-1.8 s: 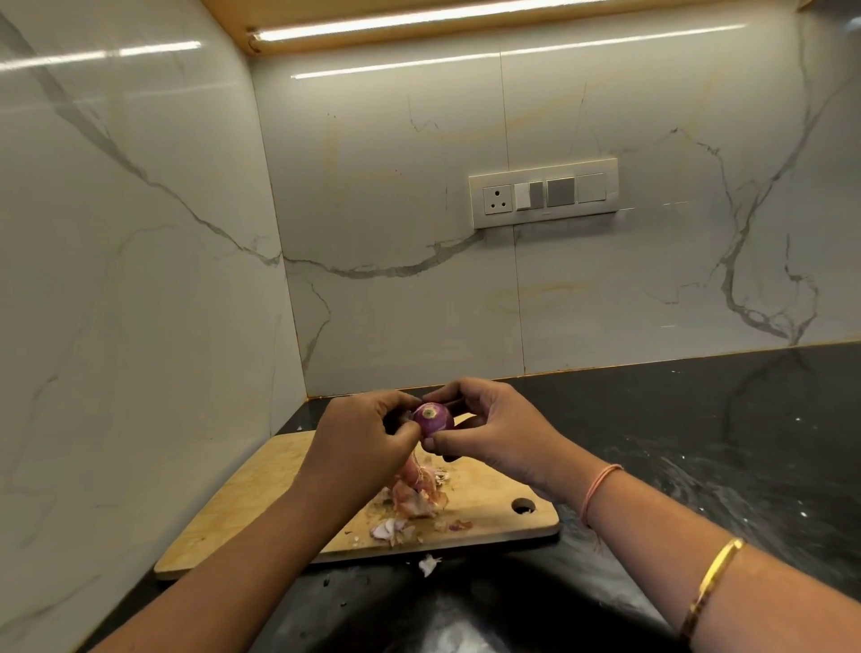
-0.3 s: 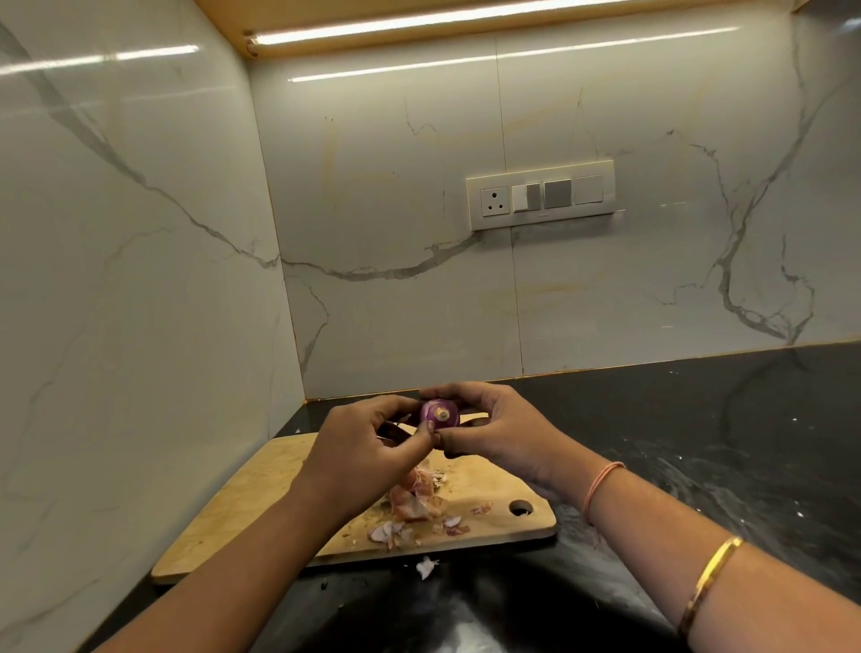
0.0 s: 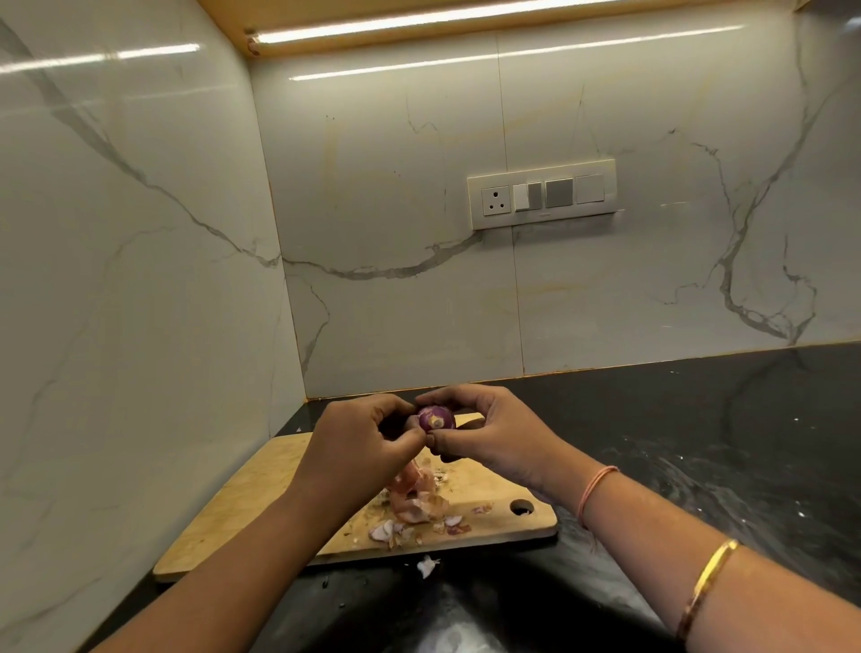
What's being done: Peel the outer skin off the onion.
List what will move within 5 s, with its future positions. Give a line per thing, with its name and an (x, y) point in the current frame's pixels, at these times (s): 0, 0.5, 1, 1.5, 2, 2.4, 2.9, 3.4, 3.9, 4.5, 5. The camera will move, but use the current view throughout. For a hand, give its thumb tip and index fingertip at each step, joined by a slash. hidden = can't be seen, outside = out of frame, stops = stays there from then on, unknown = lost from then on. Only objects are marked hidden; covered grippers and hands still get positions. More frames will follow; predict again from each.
left hand: (421, 418)/(423, 399) (394, 407)/(401, 402) (433, 424)/(432, 403) (428, 425)/(432, 407) (419, 421)/(424, 399) (381, 400)/(393, 390) (420, 414)/(424, 397) (404, 397)/(406, 400) (435, 422)/(432, 408) (407, 409)/(415, 410) (403, 413)/(426, 407)

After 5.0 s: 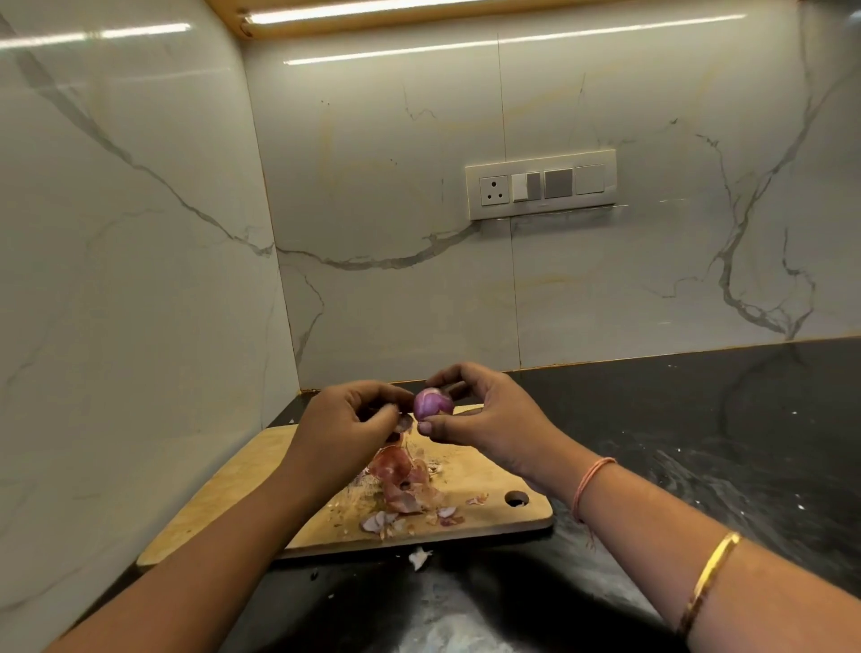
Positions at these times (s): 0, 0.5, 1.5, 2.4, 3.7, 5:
small purple onion: (432, 405) (427, 415) (420, 419) (428, 411) (441, 397) (433, 403)
left hand: (397, 402)/(420, 396) (418, 414)/(424, 390) (406, 407)/(414, 389) (417, 410)/(425, 394) (405, 406)/(421, 398) (409, 407)/(423, 390)
right hand: (404, 430)/(416, 393) (406, 438)/(418, 403) (406, 441)/(406, 405) (415, 432)/(417, 399) (445, 399)/(428, 389) (441, 411)/(416, 391)

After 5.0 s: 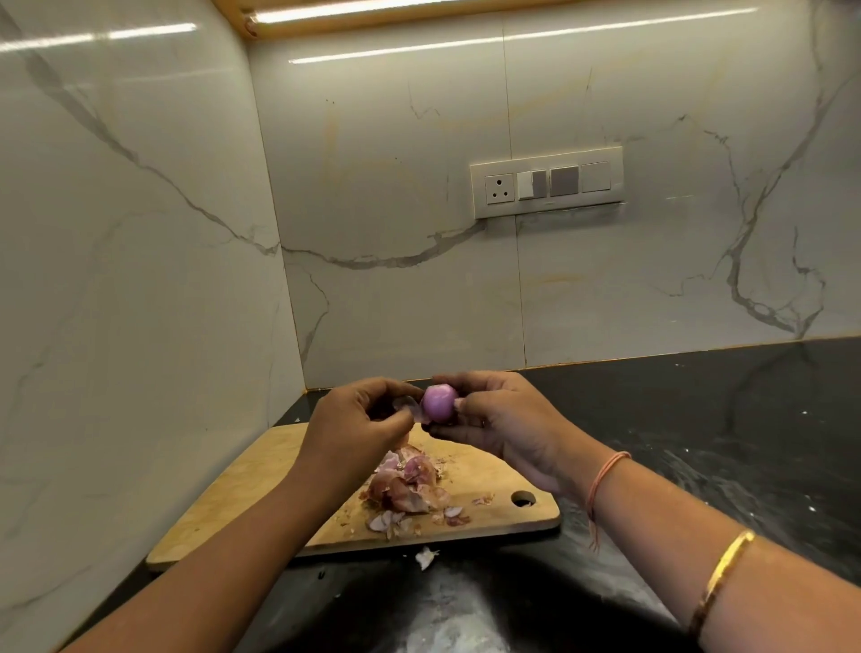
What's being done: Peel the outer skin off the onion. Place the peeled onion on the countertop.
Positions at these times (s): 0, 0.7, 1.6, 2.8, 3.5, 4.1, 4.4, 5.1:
small purple onion: (440, 403) (448, 415) (479, 398) (552, 457) (552, 451) (552, 451) (552, 451) hidden
small onion with pinkish-brown skin: hidden (396, 436) (396, 436) (396, 436) (396, 436) (390, 438) (383, 427) (430, 388)
left hand: (415, 407)/(429, 390) (395, 401)/(426, 397) (408, 417)/(414, 412) (354, 390)/(363, 376) (355, 415)/(355, 390) (396, 443)/(415, 416) (389, 426)/(398, 398) (430, 413)/(422, 393)
right hand: (448, 410)/(422, 391) (445, 399)/(427, 402) (464, 381)/(478, 381) (530, 447)/(547, 439) (405, 440)/(400, 430) (425, 398)/(412, 401) (443, 402)/(426, 407) (419, 411)/(428, 384)

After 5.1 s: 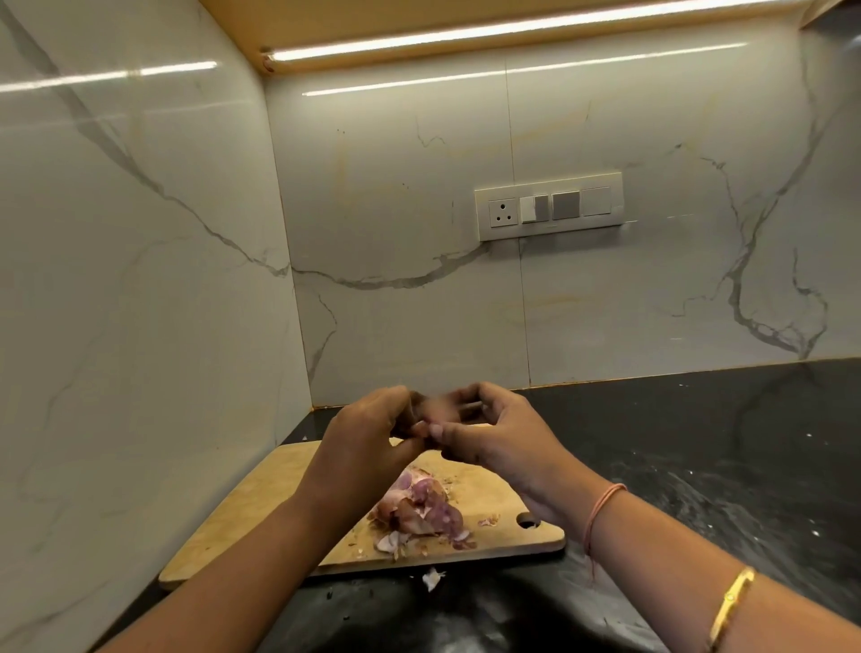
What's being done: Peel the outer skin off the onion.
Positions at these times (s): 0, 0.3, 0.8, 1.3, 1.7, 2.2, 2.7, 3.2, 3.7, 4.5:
small onion with pinkish-brown skin: (437, 411) (453, 409) (449, 423) (444, 429) (446, 426) (441, 431) (439, 430) (441, 426) (440, 423) (444, 431)
left hand: (436, 434)/(429, 414) (422, 422)/(409, 424) (445, 429)/(441, 403) (427, 425)/(428, 422) (422, 419)/(424, 420) (420, 405)/(423, 403) (428, 411)/(426, 408) (415, 410)/(429, 414) (390, 404)/(393, 406) (432, 429)/(440, 414)
right hand: (426, 432)/(435, 405) (444, 427)/(446, 394) (437, 443)/(433, 409) (434, 451)/(426, 413) (440, 446)/(436, 408) (438, 451)/(433, 413) (434, 454)/(435, 413) (437, 450)/(434, 407) (441, 441)/(431, 406) (437, 453)/(434, 417)

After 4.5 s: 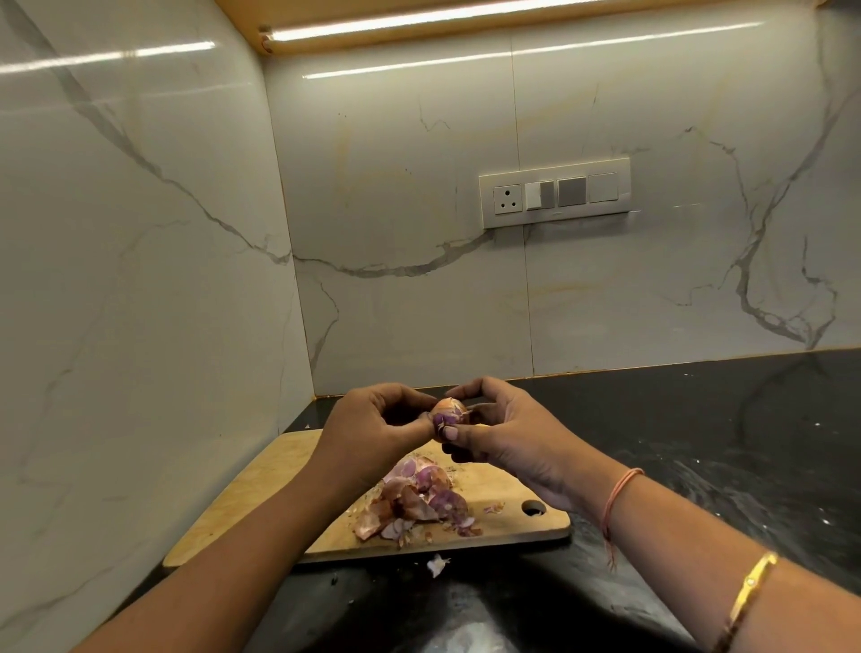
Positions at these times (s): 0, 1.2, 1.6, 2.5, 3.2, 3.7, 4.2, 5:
left hand: (436, 416)/(444, 401) (437, 415)/(444, 387) (445, 428)/(458, 400) (454, 433)/(451, 400) (461, 432)/(454, 392) (447, 418)/(449, 393) (453, 420)/(441, 399) (407, 394)/(413, 391)
right hand: (442, 440)/(438, 405) (449, 420)/(437, 399) (459, 405)/(432, 406) (460, 405)/(435, 411) (458, 392)/(429, 413) (464, 394)/(440, 406) (456, 408)/(442, 396) (449, 420)/(447, 397)

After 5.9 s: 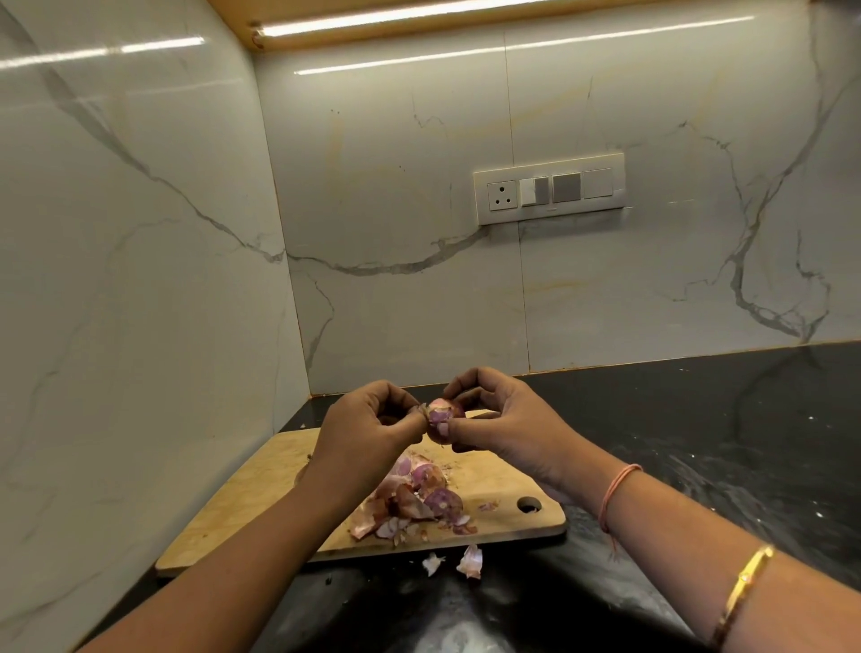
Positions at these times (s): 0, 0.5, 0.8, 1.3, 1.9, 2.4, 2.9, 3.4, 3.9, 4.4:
small onion with pinkish-brown skin: (444, 419) (457, 415) (455, 410) (455, 414) (456, 408) (449, 409) (441, 414) (454, 401) stops
left hand: (425, 408)/(424, 409) (458, 436)/(461, 393) (445, 431)/(453, 413) (444, 429)/(450, 401) (445, 425)/(449, 406) (438, 406)/(437, 400) (419, 399)/(421, 399) (438, 420)/(444, 380) (446, 426)/(450, 396) (442, 422)/(448, 398)
right hand: (434, 431)/(436, 400) (454, 399)/(436, 400) (454, 398)/(436, 400) (453, 401)/(434, 405) (456, 395)/(440, 400) (442, 432)/(448, 394) (439, 429)/(441, 399) (457, 396)/(448, 383) (448, 405)/(445, 394) (448, 403)/(446, 396)

